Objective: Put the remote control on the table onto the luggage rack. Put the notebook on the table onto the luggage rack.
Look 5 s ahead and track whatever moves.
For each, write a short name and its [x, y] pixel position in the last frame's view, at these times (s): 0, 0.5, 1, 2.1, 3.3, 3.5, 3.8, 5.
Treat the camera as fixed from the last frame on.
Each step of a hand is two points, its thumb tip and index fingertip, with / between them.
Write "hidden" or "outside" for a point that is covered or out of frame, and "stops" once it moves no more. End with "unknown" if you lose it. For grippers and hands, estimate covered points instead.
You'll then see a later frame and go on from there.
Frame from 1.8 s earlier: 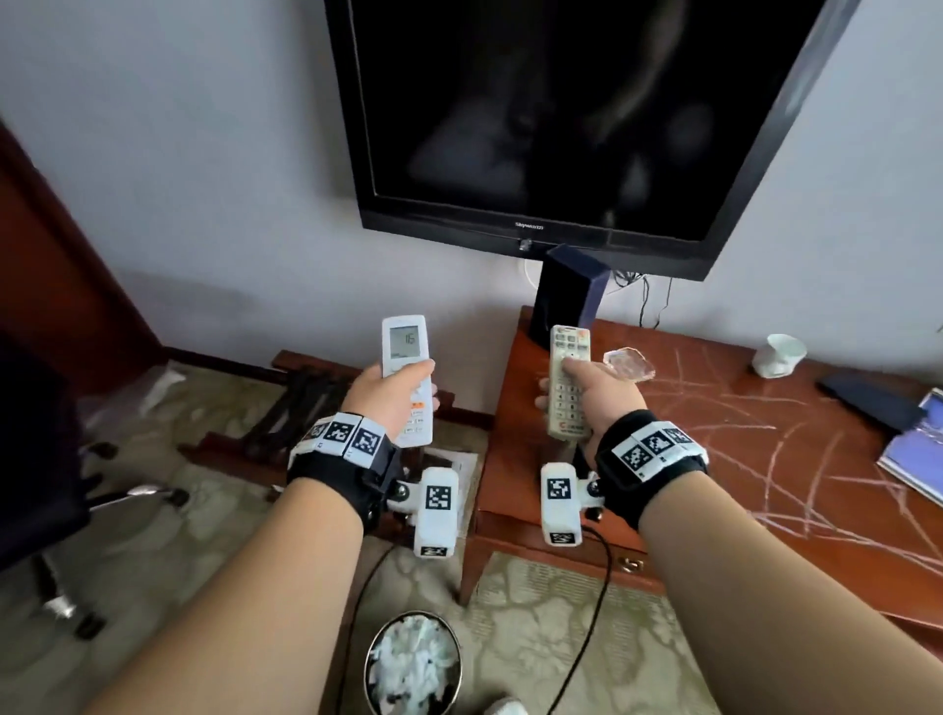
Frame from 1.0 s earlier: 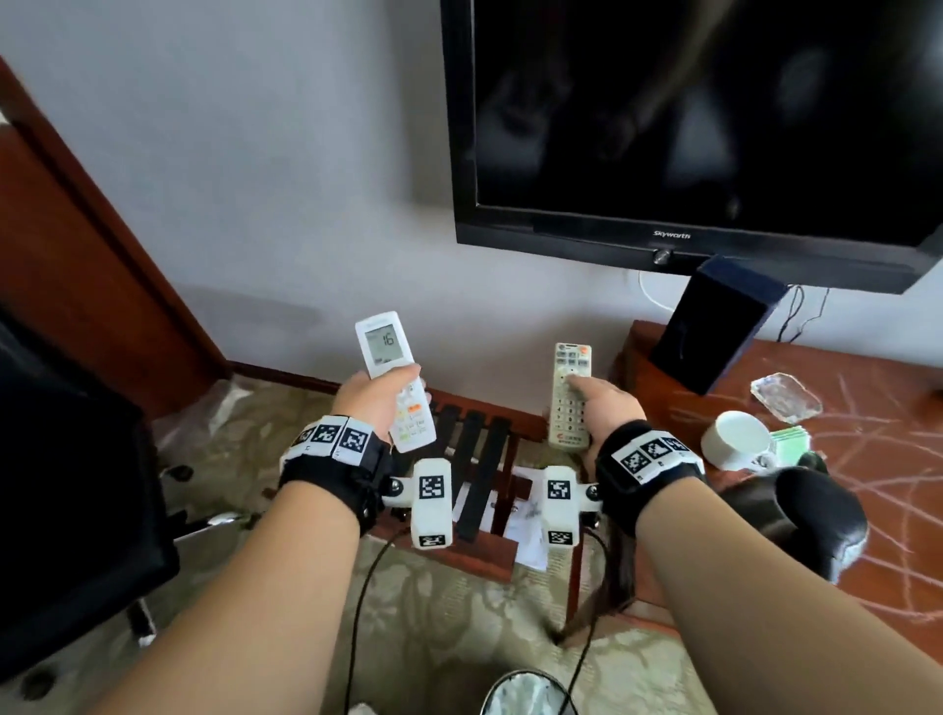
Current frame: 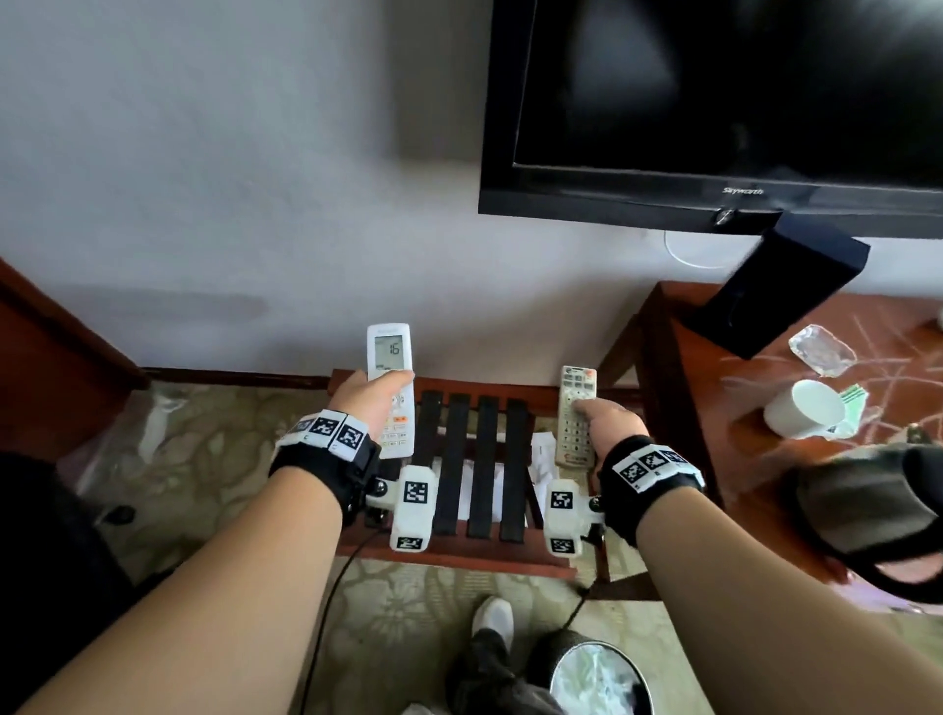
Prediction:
white air-conditioner remote with display: [392, 391] [415, 433] [441, 500] [443, 534] [439, 538] [439, 538] [439, 538] hidden
grey TV remote: [576, 417] [536, 447] [515, 511] [512, 530] [512, 546] [512, 546] [512, 546] hidden
left hand: [416, 370]/[404, 379] [436, 438]/[413, 427] [450, 513]/[439, 492] [435, 523]/[448, 518] [475, 411]/[468, 400] [492, 364]/[484, 347] [539, 294]/[528, 245] unknown
right hand: [572, 403]/[571, 405] [528, 442]/[542, 441] [512, 509]/[521, 505] [510, 524]/[509, 518] [523, 438]/[526, 441] [547, 391]/[553, 398] [628, 345]/[649, 338] unknown

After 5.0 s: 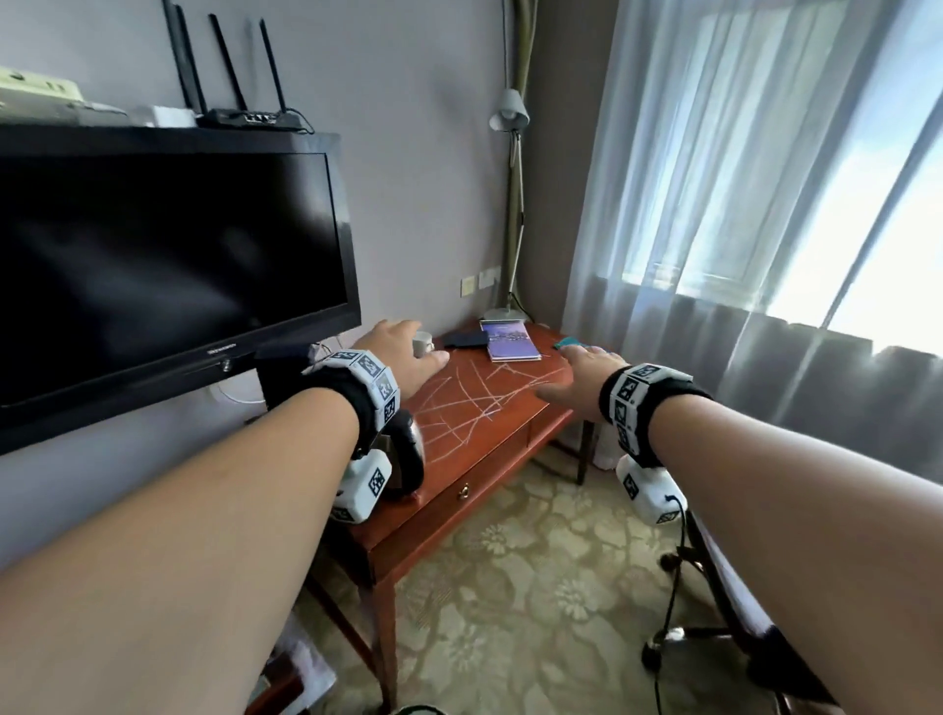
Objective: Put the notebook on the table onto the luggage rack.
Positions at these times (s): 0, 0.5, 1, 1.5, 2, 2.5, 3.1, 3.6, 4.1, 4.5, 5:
left hand: [444, 353]/[416, 334] [516, 336]/[490, 321] [541, 293]/[522, 285] [532, 309]/[513, 300] [526, 310]/[508, 305] [508, 309]/[494, 311] [476, 326]/[478, 328] [470, 338]/[469, 347] [476, 339]/[477, 344] [477, 339]/[477, 346] [475, 331]/[473, 329]
right hand: [532, 389]/[565, 356] [596, 367]/[618, 343] [606, 316]/[626, 299] [597, 322]/[610, 316] [577, 318]/[584, 316] [553, 314]/[560, 313] [519, 324]/[523, 328] [487, 325]/[487, 331] [489, 327]/[488, 329] [496, 330]/[495, 330] [490, 318]/[492, 320]

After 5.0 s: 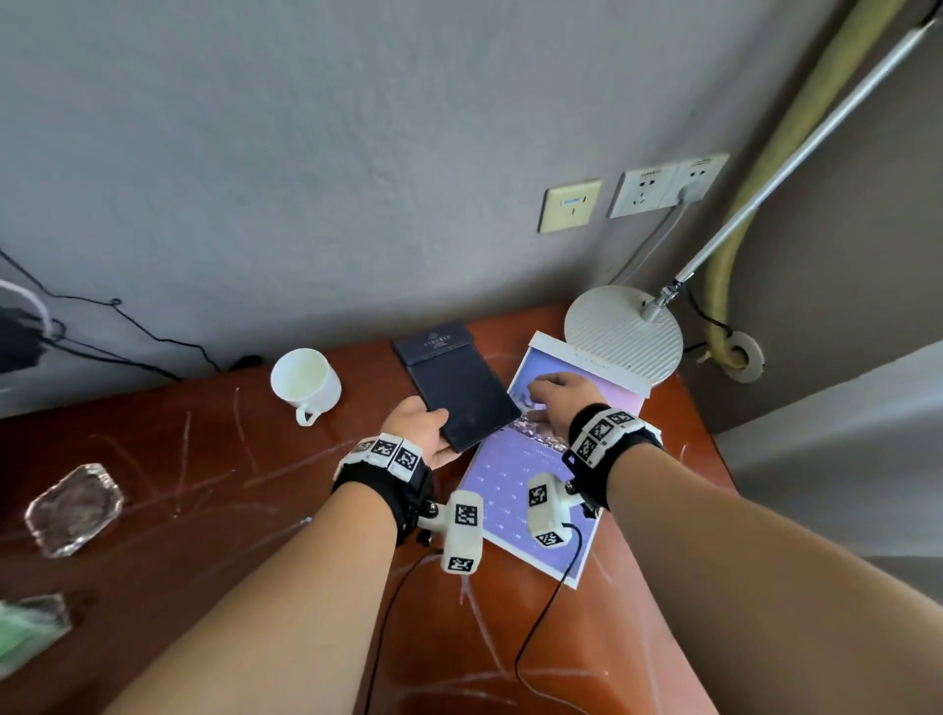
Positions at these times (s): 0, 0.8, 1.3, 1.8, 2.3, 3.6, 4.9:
dark navy notebook: [457, 385] [457, 526] outside outside hidden outside outside
left hand: [447, 416]/[450, 403] [395, 546]/[427, 516] outside outside unknown
right hand: [523, 385]/[526, 389] [529, 514]/[528, 519] outside outside unknown

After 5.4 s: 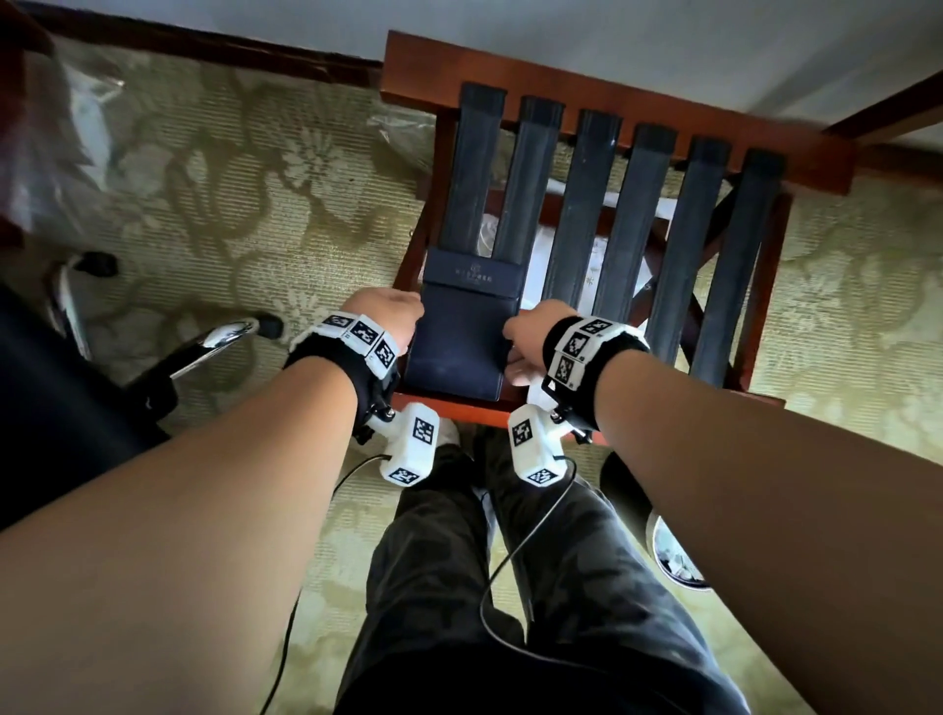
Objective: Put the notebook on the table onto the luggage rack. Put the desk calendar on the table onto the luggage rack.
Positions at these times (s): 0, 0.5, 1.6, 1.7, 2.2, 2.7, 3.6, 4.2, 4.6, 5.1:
left hand: [419, 305]/[426, 310] [440, 235]/[418, 238] unknown
right hand: [504, 338]/[502, 334] [580, 291]/[586, 291] unknown

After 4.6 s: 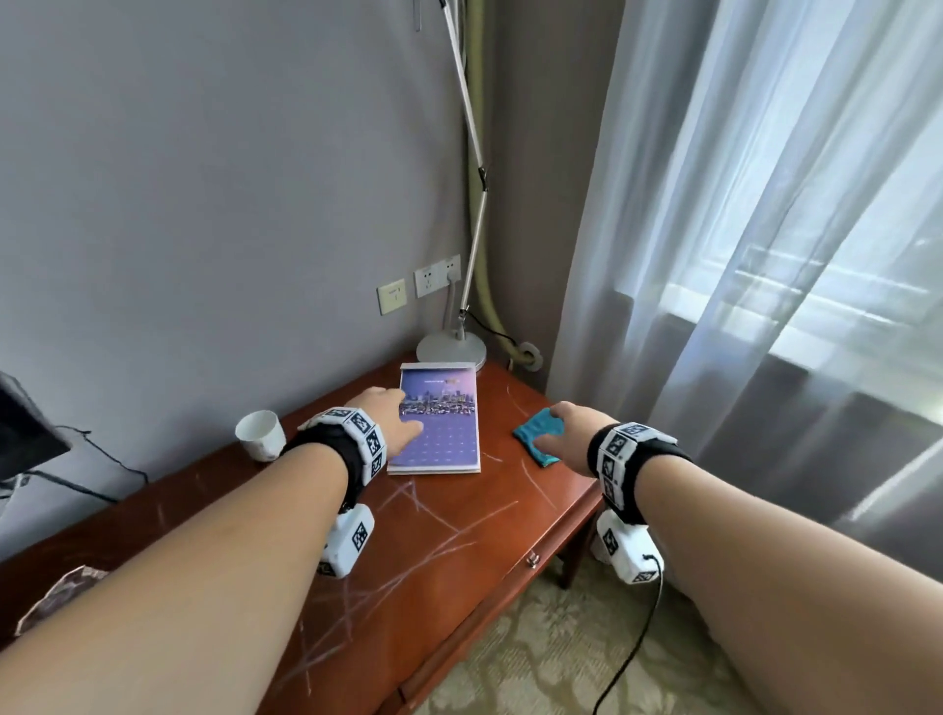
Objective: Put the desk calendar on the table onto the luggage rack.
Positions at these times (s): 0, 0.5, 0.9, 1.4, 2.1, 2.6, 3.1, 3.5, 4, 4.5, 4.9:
purple desk calendar: [438, 417] [438, 417] [438, 417] [439, 414] [418, 389] [356, 326] [344, 345] [321, 574] outside hidden hidden
left hand: [419, 417]/[396, 385] [392, 378]/[373, 364] [388, 381]/[369, 378] [399, 413]/[397, 430] [387, 381]/[383, 399] [316, 333]/[317, 353] [302, 401]/[257, 387] [98, 575]/[123, 591] outside unknown
right hand: [537, 437]/[555, 412] [491, 403]/[510, 383] [477, 389]/[487, 380] [465, 390]/[474, 395] [442, 368]/[450, 377] [436, 352]/[436, 361] [458, 367]/[446, 364] [451, 516]/[432, 518] outside unknown

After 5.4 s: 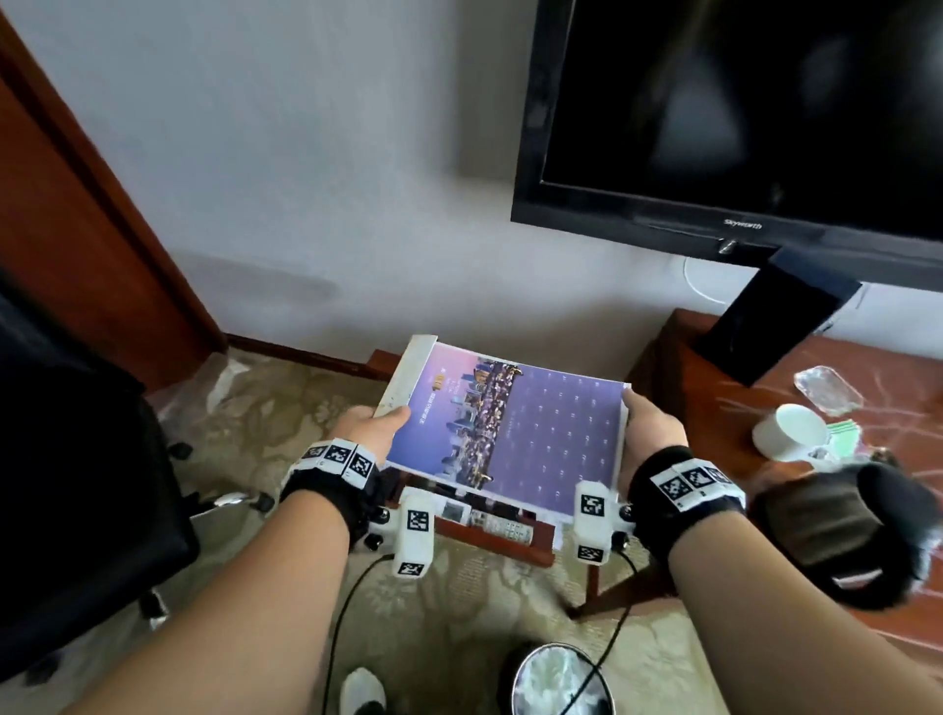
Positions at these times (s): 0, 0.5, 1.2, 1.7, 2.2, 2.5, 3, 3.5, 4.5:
purple desk calendar: [502, 429] [425, 275] [412, 315] [415, 390] [419, 394] stops
left hand: [408, 407]/[399, 429] [323, 243]/[325, 254] [345, 294]/[341, 304] [357, 374]/[358, 377] [366, 393]/[367, 376] [375, 399]/[378, 369] [373, 390]/[376, 365] [400, 303]/[391, 287] [491, 266]/[515, 208]
right hand: [619, 388]/[610, 411] [522, 235]/[515, 270] [471, 290]/[487, 297] [460, 373]/[468, 382] [441, 389]/[460, 383] [432, 408]/[453, 391] [436, 406]/[451, 389] [450, 334]/[479, 324] [571, 358]/[689, 340]

